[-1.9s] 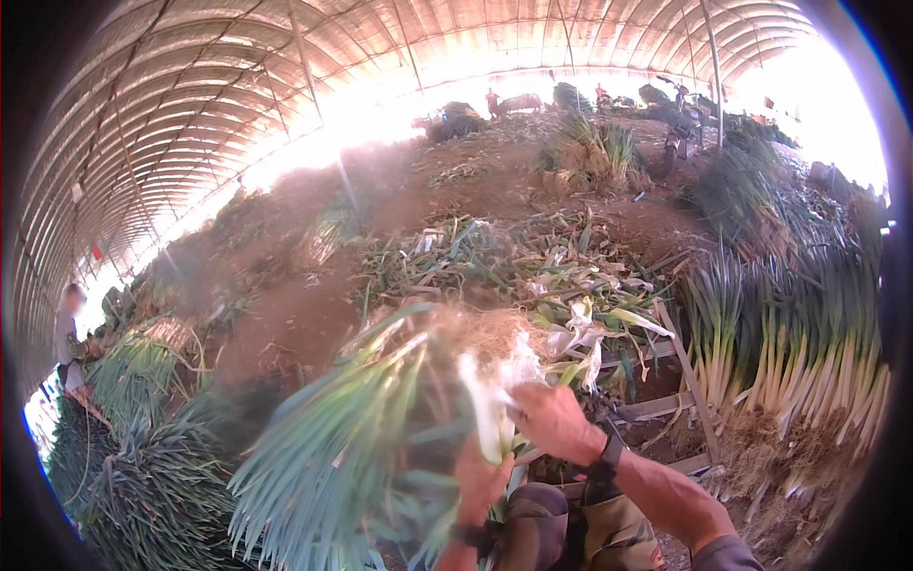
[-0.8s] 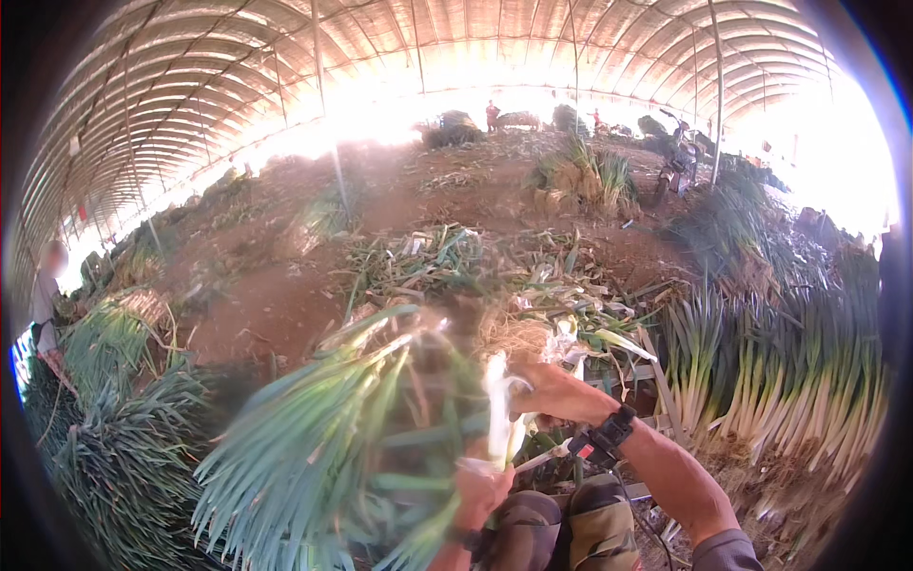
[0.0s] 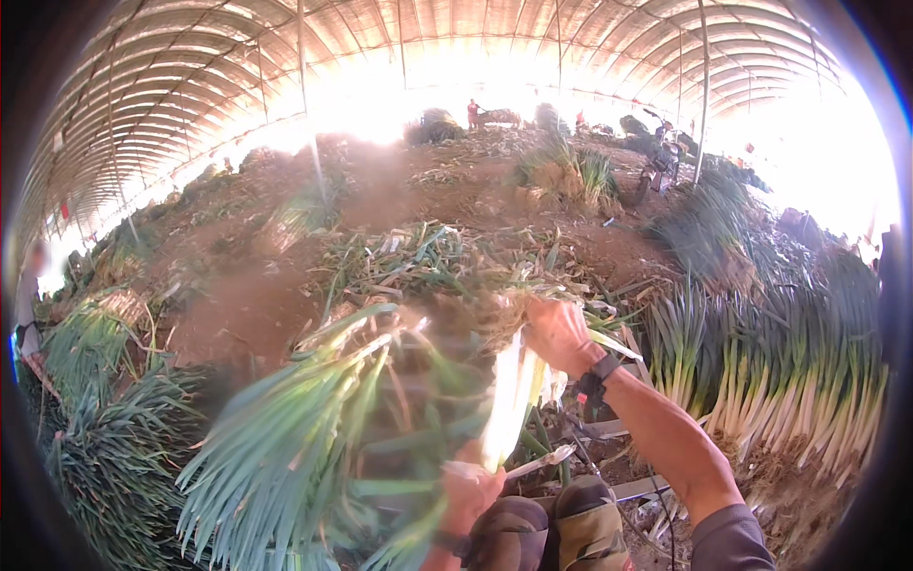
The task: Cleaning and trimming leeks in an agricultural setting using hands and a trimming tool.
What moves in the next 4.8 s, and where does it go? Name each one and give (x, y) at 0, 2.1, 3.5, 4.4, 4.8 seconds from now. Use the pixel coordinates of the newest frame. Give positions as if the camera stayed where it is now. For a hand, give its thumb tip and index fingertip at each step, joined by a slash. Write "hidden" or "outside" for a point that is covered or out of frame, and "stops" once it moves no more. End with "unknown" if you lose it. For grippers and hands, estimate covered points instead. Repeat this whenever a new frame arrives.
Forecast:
bunch of peeled leeks: (499, 435) (448, 466) (424, 487) (263, 462) (126, 462)
stripped outer leek leaves: hidden hidden hidden (454, 476) (487, 430)
left hand: (503, 466)/(484, 451) (459, 493)/(441, 475) (430, 507)/(415, 495) (285, 462)/(264, 445) (131, 454)/(134, 426)
right hand: (531, 326)/(533, 321) (472, 402)/(473, 381) (508, 308)/(501, 289) (459, 484)/(454, 480) (511, 448)/(512, 445)

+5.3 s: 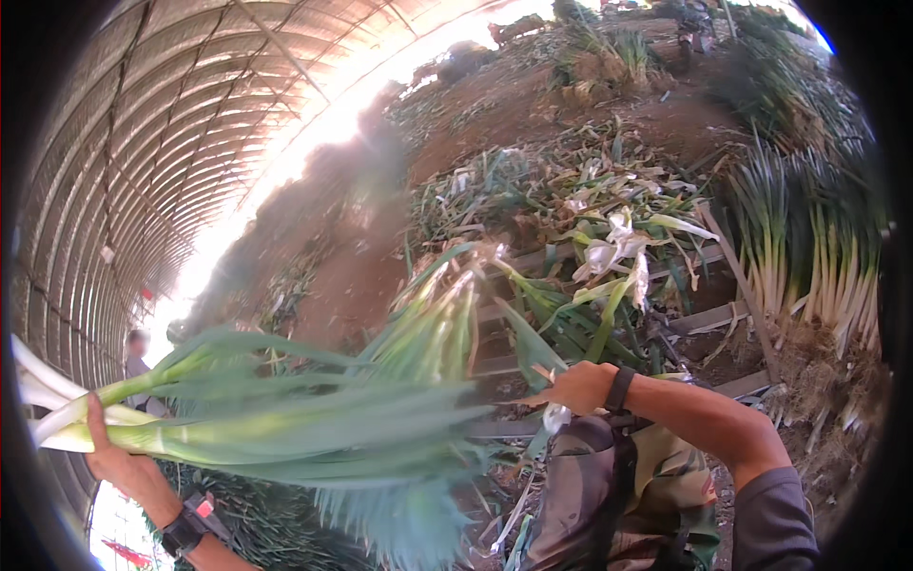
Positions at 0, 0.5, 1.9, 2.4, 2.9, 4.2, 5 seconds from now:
bunch of peeled leeks: (114, 421) (328, 292) (794, 259) (771, 255) stops
trimming air gun with hose: hidden hidden (675, 384) (675, 384) (667, 350) (669, 345) (670, 343)
long slender leek: hidden hidden hidden hidden hidden (476, 312) (543, 325)
left hand: (99, 397)/(96, 394) (302, 326)/(284, 296) (547, 344)/(552, 318) (577, 342)/(545, 328) (566, 372)/(566, 341) (463, 351)/(445, 326) (512, 361)/(500, 346)
right hand: (570, 402)/(549, 397) (497, 315)/(466, 281) (779, 293)/(794, 276) (743, 307)/(751, 280) (672, 379)/(676, 331) (679, 376)/(681, 328) (678, 373)/(680, 326)

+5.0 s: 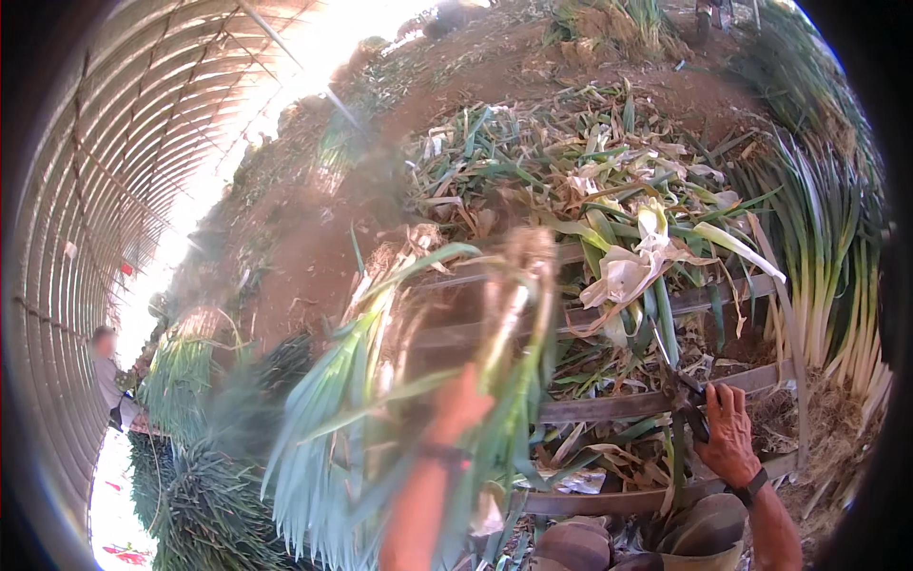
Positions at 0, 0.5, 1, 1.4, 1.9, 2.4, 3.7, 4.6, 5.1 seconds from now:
trimming air gun with hose: (693, 400) (691, 399) (693, 398) (692, 399) (689, 401) (693, 397) (688, 427) (640, 404) (620, 342)
long slender leek: (531, 364) (591, 381) (591, 381) (591, 381) (591, 381) (591, 381) (590, 391) (595, 392) (591, 383)
thin leek: (506, 378) (553, 385) stops
thick leek: (482, 378) (520, 400) stops
thick leek: (474, 378) (507, 399) stops
leek with curved stem: hidden hidden hidden (446, 400) (452, 402) (427, 411) (456, 369) stops
leek with brownish stem: hidden hidden (395, 393) (411, 397) (420, 394) (420, 395) (442, 385) stops
left hand: (487, 398)/(472, 375) (450, 403)/(426, 389) (397, 415)/(370, 388) (448, 430)/(426, 413) (454, 417)/(436, 405) (440, 442)/(407, 415) (595, 402)/(580, 397) (603, 412)/(588, 387) (602, 410)/(583, 384)
right hand: (697, 440)/(712, 386) (702, 438)/(711, 385) (703, 436)/(713, 385) (695, 438)/(712, 386) (697, 437)/(711, 386) (700, 436)/(712, 385) (691, 476)/(706, 441) (642, 440)/(671, 410) (626, 374)/(649, 346)

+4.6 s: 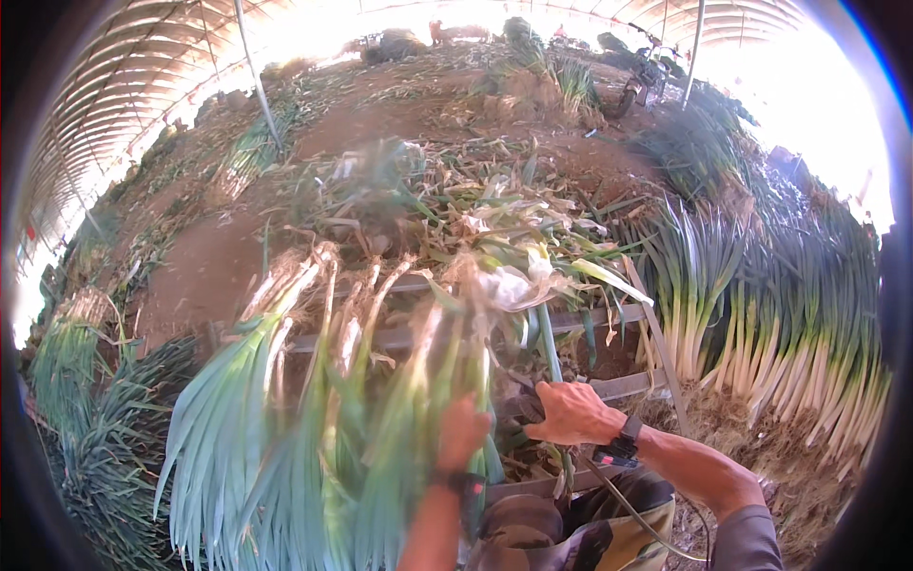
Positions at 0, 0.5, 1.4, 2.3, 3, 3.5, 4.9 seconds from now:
trimming air gun with hose: (525, 400) (503, 349) (555, 432) (497, 433) (488, 364) (499, 368) (475, 490)
long slender leek: (482, 393) (478, 381) (492, 405) (483, 415) stops
thin leek: (447, 374) (447, 374) (447, 374) (440, 384) (443, 371) (448, 368) (452, 415)
thick leek: (405, 393) (405, 393) (405, 393) (405, 393) (405, 393) (405, 393) (401, 423)
left hand: (489, 415)/(472, 395) (487, 414)/(467, 393) (481, 441)/(468, 424) (452, 415)/(440, 397) (448, 402)/(443, 395) (453, 402)/(442, 393) (410, 439)/(384, 425)
right hand: (530, 429)/(554, 405) (510, 376)/(530, 354) (567, 467)/(584, 433) (511, 464)/(531, 437) (493, 387)/(511, 370) (507, 399)/(525, 380) (492, 524)/(515, 490)

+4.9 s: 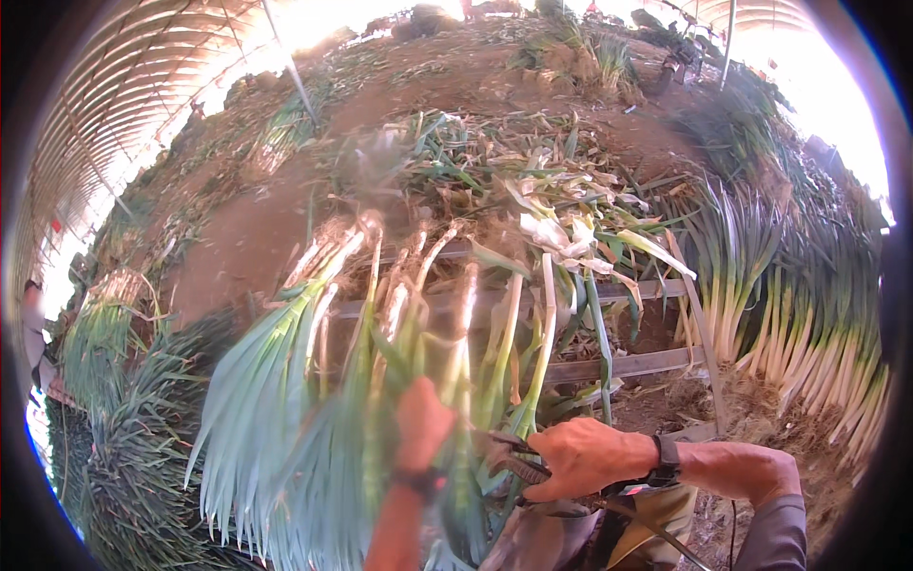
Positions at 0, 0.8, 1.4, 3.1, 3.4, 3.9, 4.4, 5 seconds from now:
trimming air gun with hose: (519, 455) (513, 443) (495, 353) (517, 448) (499, 404) (488, 357) (524, 385) (563, 359)
thick leek: (462, 393) (462, 393) (459, 375) (456, 410) (454, 403) (456, 391) (472, 372) (488, 349)
thick leek: (449, 385) (451, 383) (451, 366) (448, 380) stops
left hand: (454, 405)/(429, 390) (452, 410)/(430, 391) (446, 412)/(428, 394) (462, 452)/(446, 437) (463, 429)/(446, 419) (459, 427)/(446, 415) (473, 402)/(459, 389) (480, 368)/(471, 354)
right hand: (534, 490)/(558, 457) (526, 478)/(549, 448) (510, 384)/(526, 373) (543, 484)/(562, 455) (519, 437)/(538, 417) (500, 390)/(514, 378) (539, 415)/(557, 392) (570, 392)/(587, 367)

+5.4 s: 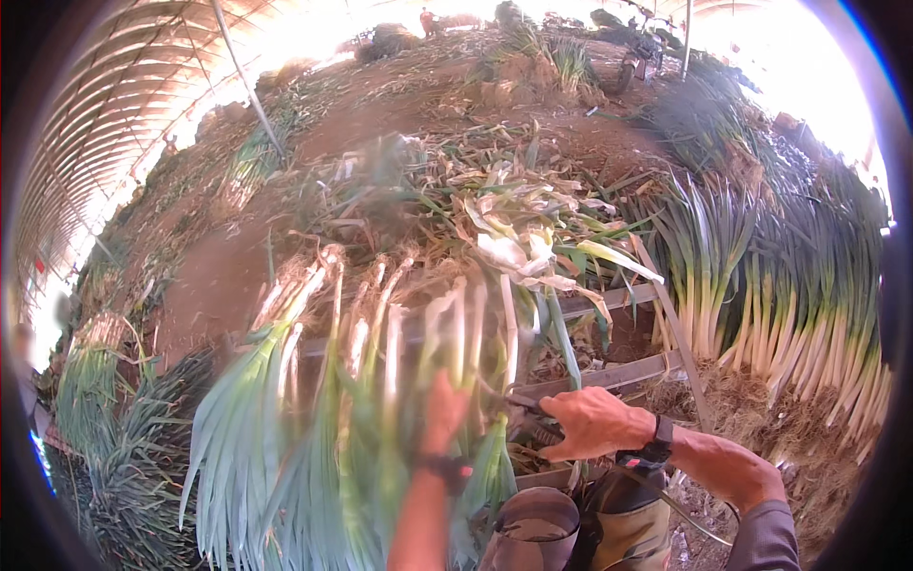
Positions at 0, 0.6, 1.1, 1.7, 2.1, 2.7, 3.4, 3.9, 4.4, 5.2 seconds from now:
trimming air gun with hose: (531, 411) (477, 424) (448, 425) (447, 430) (441, 408) (437, 386) (439, 345) (443, 337) (478, 370) (404, 479)
thick leek: (455, 378) (436, 382) stops
thick leek: (389, 407) (413, 419) (433, 425) stops
leek with curved stem: (368, 360) (368, 360) (364, 378) (394, 388) (392, 384) (397, 379) (399, 377) (398, 372) (413, 392) (392, 419)
leek with brownish stem: (351, 383) (351, 383) (351, 383) (351, 383) (351, 383) (351, 383) (351, 383) (351, 383) (351, 383) (339, 444)
left hand: (465, 389)/(450, 372) (417, 430)/(403, 405) (384, 406)/(372, 398) (407, 427)/(392, 414) (408, 415)/(394, 409) (411, 414)/(399, 404) (411, 410)/(399, 404) (411, 406)/(398, 402) (425, 424)/(412, 417) (369, 492)/(350, 483)
right hand: (548, 451)/(561, 417) (502, 459)/(517, 426) (467, 462)/(485, 429) (467, 467)/(483, 439) (453, 443)/(473, 421) (449, 416)/(462, 402) (450, 369)/(460, 360) (460, 361)/(467, 351) (485, 408)/(509, 386) (440, 512)/(449, 480)

